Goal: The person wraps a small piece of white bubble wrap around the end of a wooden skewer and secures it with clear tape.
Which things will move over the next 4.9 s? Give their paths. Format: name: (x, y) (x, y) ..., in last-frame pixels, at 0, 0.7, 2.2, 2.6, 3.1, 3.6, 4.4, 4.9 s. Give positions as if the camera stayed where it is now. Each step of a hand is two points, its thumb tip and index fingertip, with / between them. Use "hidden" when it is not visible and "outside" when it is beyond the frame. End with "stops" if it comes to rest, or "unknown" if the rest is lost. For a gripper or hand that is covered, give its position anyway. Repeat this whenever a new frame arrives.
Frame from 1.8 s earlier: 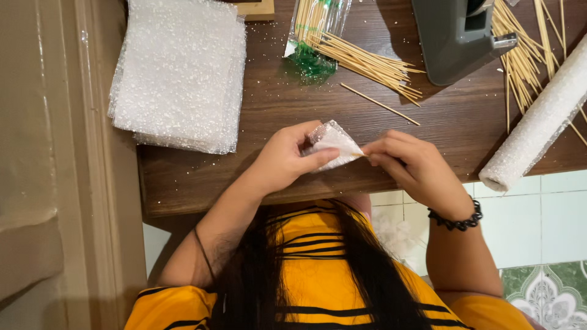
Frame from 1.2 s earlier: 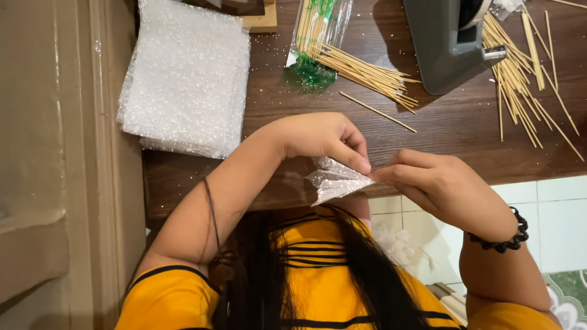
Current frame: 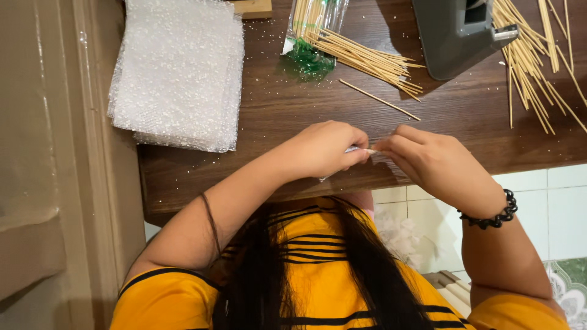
wooden skewer: (376, 152) (381, 152) (414, 139) (415, 153) (415, 155) (415, 153) (420, 144) (422, 139)
small piece of white bubble wrap: (350, 151) (357, 151) (361, 138) (363, 146) (363, 146) (359, 145) (350, 140) (350, 138)
left hand: (367, 156)/(359, 159) (369, 153)/(360, 158) (361, 138)/(352, 146) (365, 147)/(356, 153) (366, 147)/(356, 153) (365, 147)/(358, 150) (362, 144)/(360, 149) (363, 141)/(361, 150)
right hand: (385, 159)/(377, 150) (389, 158)/(383, 152) (494, 75)/(486, 66) outside (530, 30)/outside (499, 57)/(502, 56) (497, 48)/(503, 60) (493, 47)/(505, 58)

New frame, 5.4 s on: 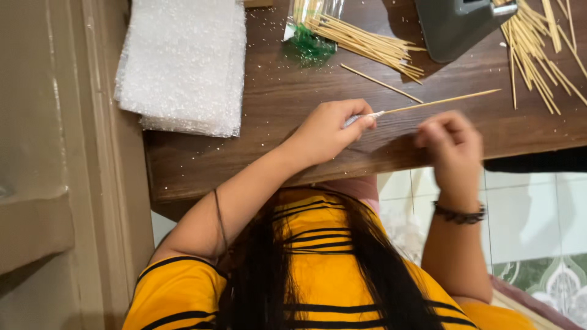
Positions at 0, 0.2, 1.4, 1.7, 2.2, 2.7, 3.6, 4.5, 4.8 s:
wooden skewer: (433, 103) (435, 109) (437, 111) (438, 110) (456, 174) (423, 156) (441, 175) (417, 141) (420, 168)
small piece of white bubble wrap: (356, 119) (359, 128) (369, 136) (374, 133) (355, 164) (361, 162) (372, 160) (320, 126) (328, 137)
strip of clear tape: hidden (408, 144) hidden hidden hidden (384, 159) hidden (373, 132) (380, 153)
left hand: (370, 121)/(371, 128) (373, 128)/(373, 130) (372, 142)/(373, 135) (374, 137)/(378, 138) (384, 167)/(370, 179) (380, 147)/(368, 152) (370, 159)/(373, 162) (357, 127)/(355, 138) (369, 153)/(365, 155)
right hand: (427, 123)/(424, 131) (394, 133)/(392, 136) (378, 132)/(390, 136) (377, 133)/(389, 136) (397, 156)/(386, 152) (566, 81)/(532, 81) (382, 163)/(392, 157) (432, 227)/(434, 203) (410, 128)/(384, 132)

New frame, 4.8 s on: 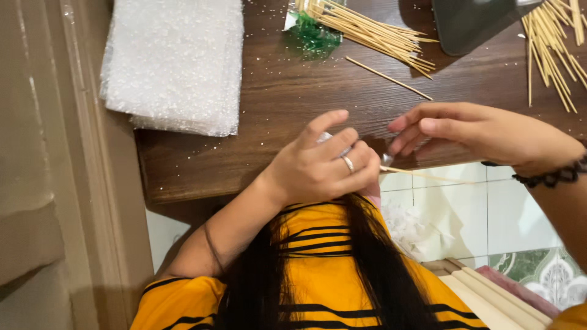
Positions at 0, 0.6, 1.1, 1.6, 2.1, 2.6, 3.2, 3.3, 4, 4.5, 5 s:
wooden skewer: (429, 177) (422, 182) (420, 177) (425, 134) (470, 164) (439, 182) (424, 140) (439, 144) (434, 149) (448, 140) (444, 145)
small piece of white bubble wrap: (330, 140) (337, 145) (335, 142) (371, 145) (349, 199) (375, 174) (367, 150) (340, 163) (366, 163) (340, 171) (337, 186)
strip of clear tape: (386, 159) (388, 166) (386, 158) (379, 151) (393, 168) (394, 158) (378, 153) (376, 150) (382, 157) hidden hidden
left hand: (374, 159)/(370, 160) (391, 194)/(370, 166) (372, 158)/(370, 165) (371, 140)/(362, 145) (380, 172)/(383, 188) (379, 176)/(368, 170) (368, 149)/(360, 153) (365, 150)/(364, 157) (365, 166)/(361, 162) (367, 158)/(367, 159) (367, 166)/(364, 159)
right hand: (418, 129)/(389, 130) (404, 128)/(403, 120) (391, 139)/(391, 153) (378, 166)/(387, 165) (417, 191)/(452, 164) (421, 131)/(379, 166) (381, 159)/(392, 161) (388, 161)/(379, 164) (390, 175)/(378, 152) (371, 157)/(378, 151) (390, 172)/(375, 153)

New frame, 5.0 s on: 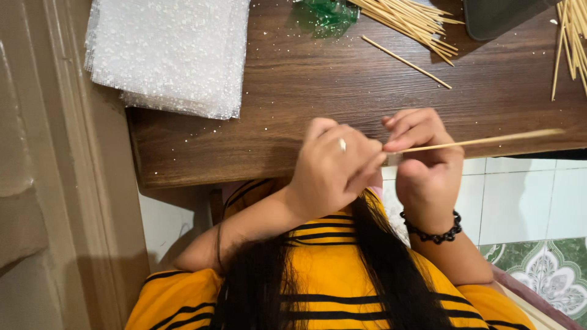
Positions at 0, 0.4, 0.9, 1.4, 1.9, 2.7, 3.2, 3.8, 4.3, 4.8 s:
wooden skewer: (470, 142) (479, 145) (488, 105) (469, 95) (492, 97) (468, 98) (484, 98) (390, 76) (405, 63) (409, 67)
small piece of white bubble wrap: (348, 181) (345, 194) (370, 162) (363, 196) (377, 174) (373, 172) (373, 158) (321, 119) (322, 121) (322, 123)
left hand: (383, 161)/(378, 153) (384, 160)/(390, 183) (400, 165)/(393, 152) (399, 173)/(406, 180) (405, 164)/(399, 151) (389, 154)/(394, 147) (393, 147)/(399, 146) (346, 113)/(348, 111) (343, 111)/(344, 110) (342, 115)/(342, 115)
right hand: (409, 169)/(389, 147) (394, 168)/(392, 152) (404, 141)/(408, 140) (413, 166)/(405, 162) (405, 148)/(411, 145) (410, 146)/(400, 139) (411, 141)/(408, 138) outside/(582, 77) unknown

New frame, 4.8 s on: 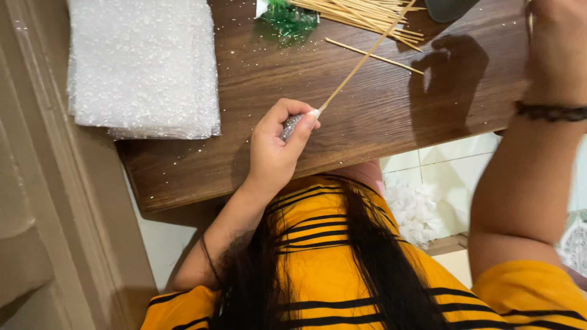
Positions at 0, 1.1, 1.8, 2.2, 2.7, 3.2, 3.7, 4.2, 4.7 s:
wooden skewer: (365, 58) (369, 52) (408, 65) (406, 62) (427, 78) (438, 93) (422, 70) (431, 79) (444, 105)
small piece of white bubble wrap: (293, 126) (298, 120) (315, 137) (315, 137) (319, 148) (324, 151) (317, 140) (327, 149) (321, 154)
strip of clear tape: hidden (488, 16) (398, 87) (348, 126) hidden hidden hidden hidden hidden
left hand: (310, 115)/(311, 114) (313, 112)/(314, 112) (335, 129)/(338, 123) (333, 128)/(336, 122) (343, 139)/(347, 136) (352, 152)/(349, 143) (340, 134)/(342, 129) (351, 147)/(354, 137) (350, 157)/(351, 160)
right hand: (523, 35)/(520, 15) (481, 20)/(495, 33) (352, 140)/(353, 144) (352, 142)/(360, 142) (350, 140)/(365, 132) (351, 149)/(370, 135) (361, 141)/(377, 137) (359, 144)/(375, 137) (366, 151)/(369, 142)

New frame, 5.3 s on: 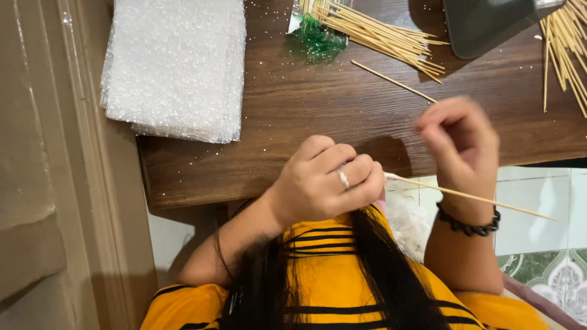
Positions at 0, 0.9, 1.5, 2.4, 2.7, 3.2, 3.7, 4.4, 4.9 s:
wooden skewer: (464, 195) (476, 165) (456, 147) (439, 122) (474, 142) (461, 115) (450, 100) (445, 107) (432, 98)
small piece of white bubble wrap: (383, 176) (339, 174) (367, 152) (359, 142) (334, 175) (339, 162) (334, 154) (362, 141) (335, 151)
strip of clear tape: hidden hidden (375, 133) (366, 138) (378, 171) (373, 148) (369, 145) (371, 138) (361, 135)
left hand: (394, 189)/(376, 178) (369, 172)/(372, 173) (355, 151)/(361, 150) (358, 148)/(354, 143) (365, 171)/(362, 174) (364, 149)/(358, 152) (359, 148)/(357, 151) (363, 146)/(356, 142) (359, 140)/(352, 138)
right hand: (423, 131)/(427, 133) (376, 174)/(383, 160) (377, 163)/(378, 145) (370, 144)/(375, 141) (445, 100)/(446, 106) (378, 162)/(383, 111) (378, 140)/(375, 139) (389, 161)/(380, 128) (366, 135)/(372, 134)

